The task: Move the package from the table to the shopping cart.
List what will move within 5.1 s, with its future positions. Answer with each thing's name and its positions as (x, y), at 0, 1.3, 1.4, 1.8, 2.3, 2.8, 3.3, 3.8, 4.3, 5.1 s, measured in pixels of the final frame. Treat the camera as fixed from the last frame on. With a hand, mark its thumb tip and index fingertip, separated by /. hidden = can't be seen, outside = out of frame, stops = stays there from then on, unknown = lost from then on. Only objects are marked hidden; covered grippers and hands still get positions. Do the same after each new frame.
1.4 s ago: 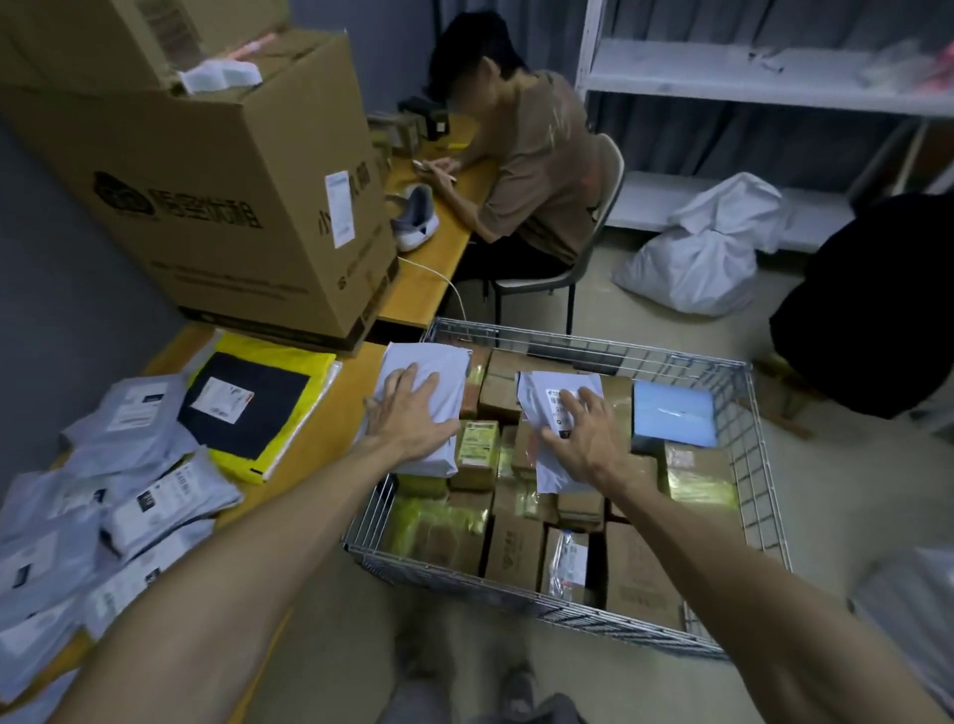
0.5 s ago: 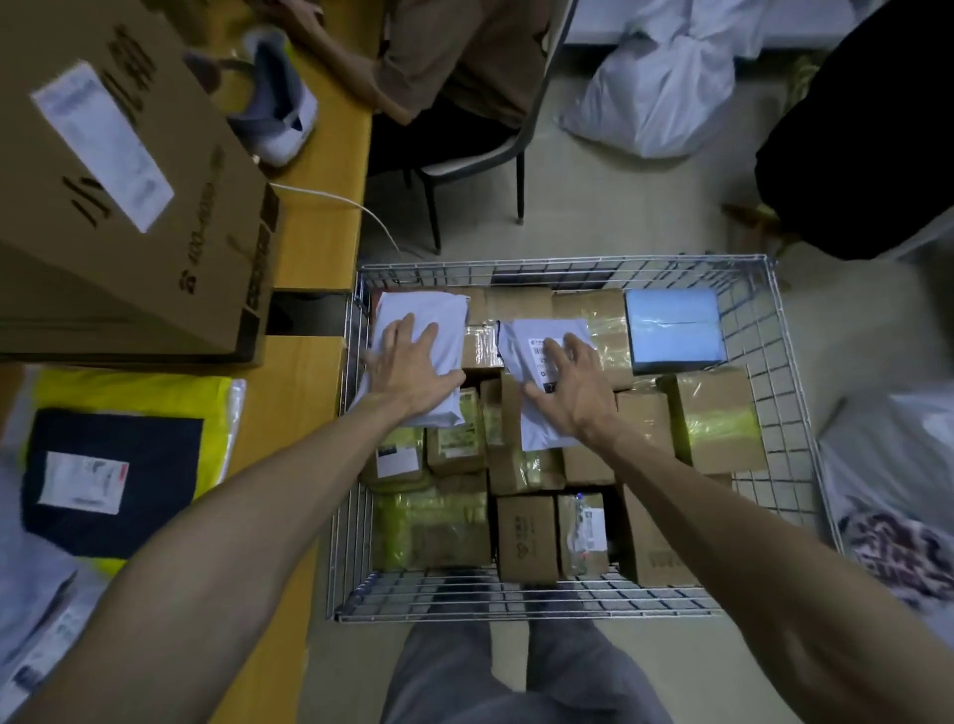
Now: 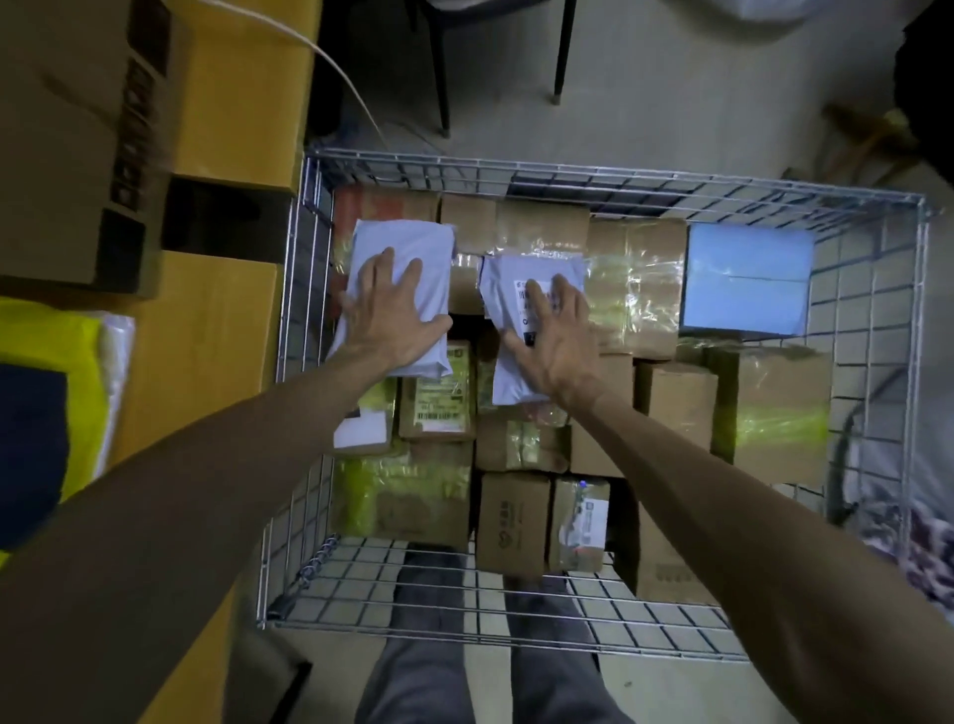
plain gray mailer package: (398, 291) (393, 251) (388, 255) stops
gray mailer labeled 231: (532, 321) (489, 256) stops
left hand: (445, 316)/(412, 257) (408, 294)/(389, 250) (404, 306)/(383, 264) (405, 369)/(369, 310) (280, 643)/(189, 581) outside outside outside outside outside
right hand: (505, 326)/(534, 282) (485, 301)/(481, 266) (485, 317)/(487, 275) (521, 383)/(524, 319) (453, 553)/(432, 454) outside outside outside outside outside

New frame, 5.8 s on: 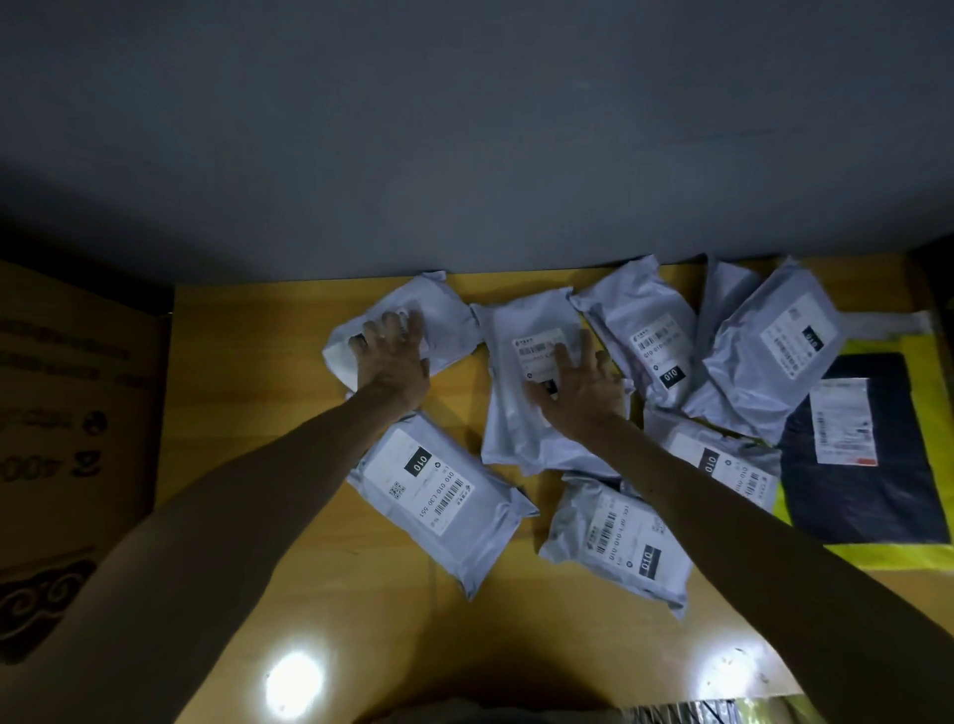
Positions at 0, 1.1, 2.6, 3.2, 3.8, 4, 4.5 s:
gray labeled mailer package: (402, 336) (403, 340) (493, 519) outside outside outside outside
gray labeled mailer package: (543, 373) (542, 365) (733, 703) outside outside outside outside
left hand: (427, 359)/(410, 308) (418, 372)/(424, 317) (517, 653)/(526, 552) outside outside outside outside
right hand: (528, 381)/(564, 339) (517, 399)/(537, 343) outside/(759, 709) outside outside outside outside

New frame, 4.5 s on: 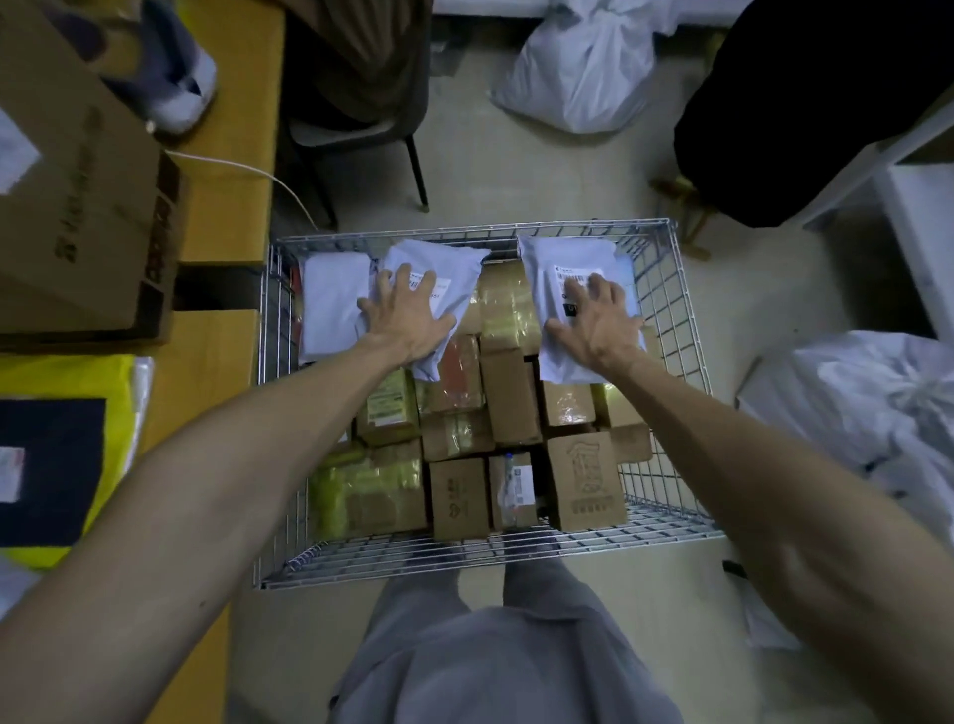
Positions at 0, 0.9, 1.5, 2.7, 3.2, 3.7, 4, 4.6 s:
gray labeled mailer package: (428, 302) (465, 290) (468, 291) (466, 308) (466, 308) hidden hidden hidden
gray labeled mailer package: (581, 305) (532, 295) (522, 298) (518, 326) (518, 326) hidden hidden hidden
left hand: (451, 313)/(428, 275) (485, 300)/(462, 273) (495, 300)/(467, 273) (363, 301)/(322, 262) (280, 428)/(206, 392) outside outside outside
right hand: (547, 320)/(568, 292) (510, 307)/(526, 290) (524, 316)/(517, 303) (469, 283)/(475, 234) (385, 341)/(378, 278) (168, 549)/(139, 457) outside outside

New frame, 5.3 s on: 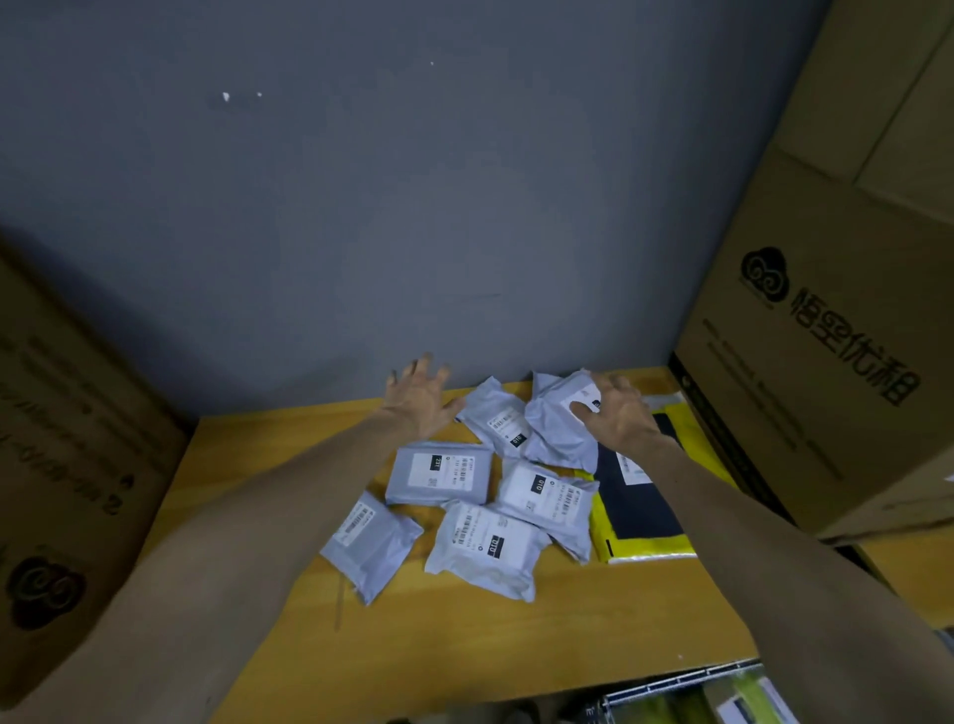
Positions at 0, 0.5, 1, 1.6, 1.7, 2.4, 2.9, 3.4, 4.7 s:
gray labeled mailer package: (501, 419) (501, 419) (498, 410) (497, 416) (496, 416) (491, 417) (495, 424) (496, 414) (418, 366)
gray labeled mailer package: (569, 415) (574, 412) (583, 428) (599, 439) (603, 439) (570, 439) (578, 446) (586, 435) (582, 392)
left hand: (462, 398)/(445, 365) (503, 407)/(490, 382) (508, 410)/(500, 393) (525, 418)/(509, 397) (520, 420)/(507, 396) (520, 411)/(503, 397) (526, 426)/(510, 394) (523, 410)/(512, 386) (447, 371)/(444, 328)
right hand: (573, 404)/(596, 372) (576, 400)/(596, 380) (563, 396)/(588, 390) (557, 417)/(585, 397) (561, 419)/(588, 399) (536, 425)/(560, 395) (550, 431)/(565, 400) (558, 413)/(574, 392) (527, 395)/(547, 364)

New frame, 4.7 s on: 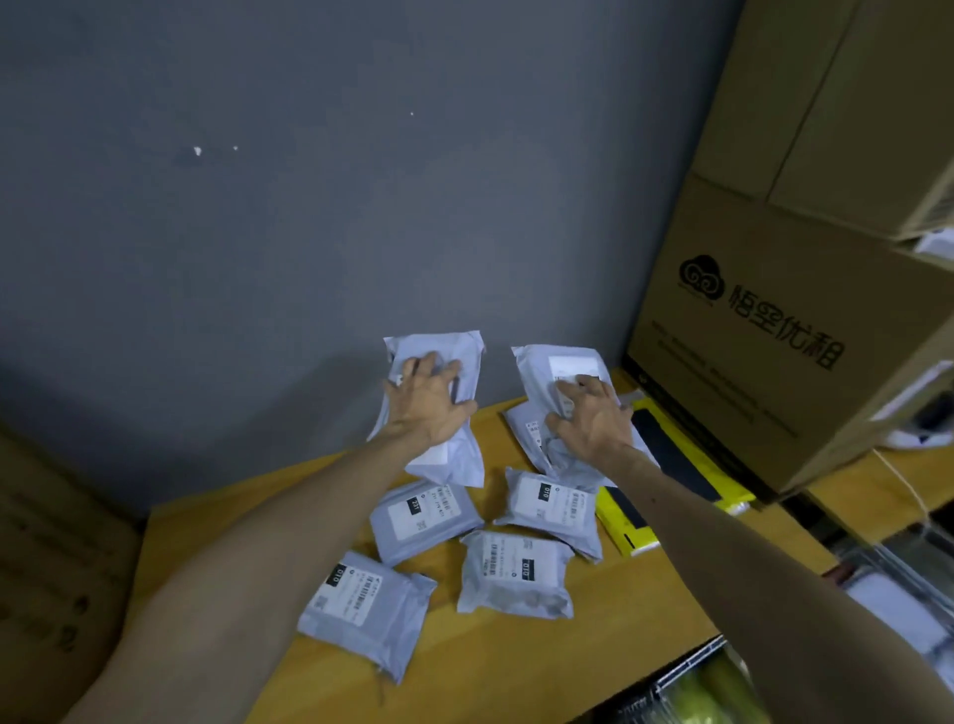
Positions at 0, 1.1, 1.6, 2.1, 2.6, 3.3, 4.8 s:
gray labeled mailer package: (432, 403) (856, 646) outside outside outside outside outside
gray labeled mailer package: (574, 403) outside outside outside outside outside outside
left hand: (470, 403)/(456, 361) outside/(951, 633) outside outside outside outside outside
right hand: (550, 414)/(559, 382) outside outside outside outside outside outside

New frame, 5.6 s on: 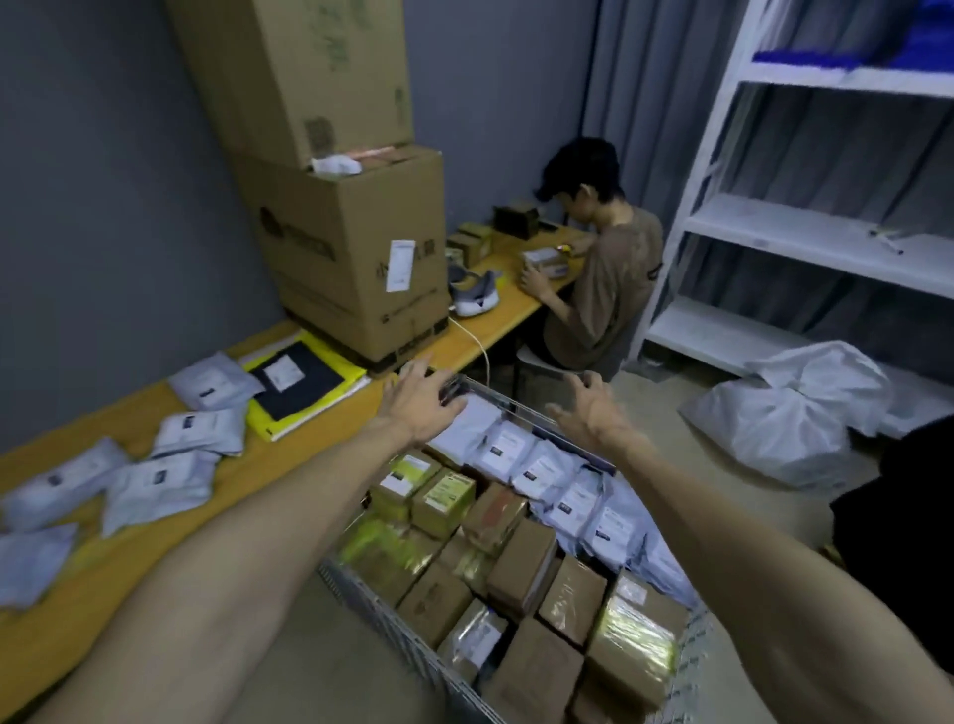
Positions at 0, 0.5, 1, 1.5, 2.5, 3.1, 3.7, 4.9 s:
gray labeled mailer package: (64, 482) (64, 482) (64, 482) (64, 482) (64, 482) (51, 478) (47, 476) (9, 447)
gray labeled mailer package: (215, 382) (215, 382) (215, 382) (215, 382) (215, 382) (211, 385) (236, 400) (189, 396)
left hand: (465, 394)/(449, 368) (165, 404)/(143, 370) outside outside (15, 423)/(9, 410) (68, 483)/(75, 462) (73, 470)/(67, 460) (46, 436)/(18, 422)
right hand: (546, 405)/(567, 376) (281, 373)/(311, 332) (74, 393)/(109, 346) (31, 386)/(56, 347) (121, 367)/(135, 344) (150, 385)/(165, 365) (176, 409)/(178, 383) (127, 391)/(133, 377)

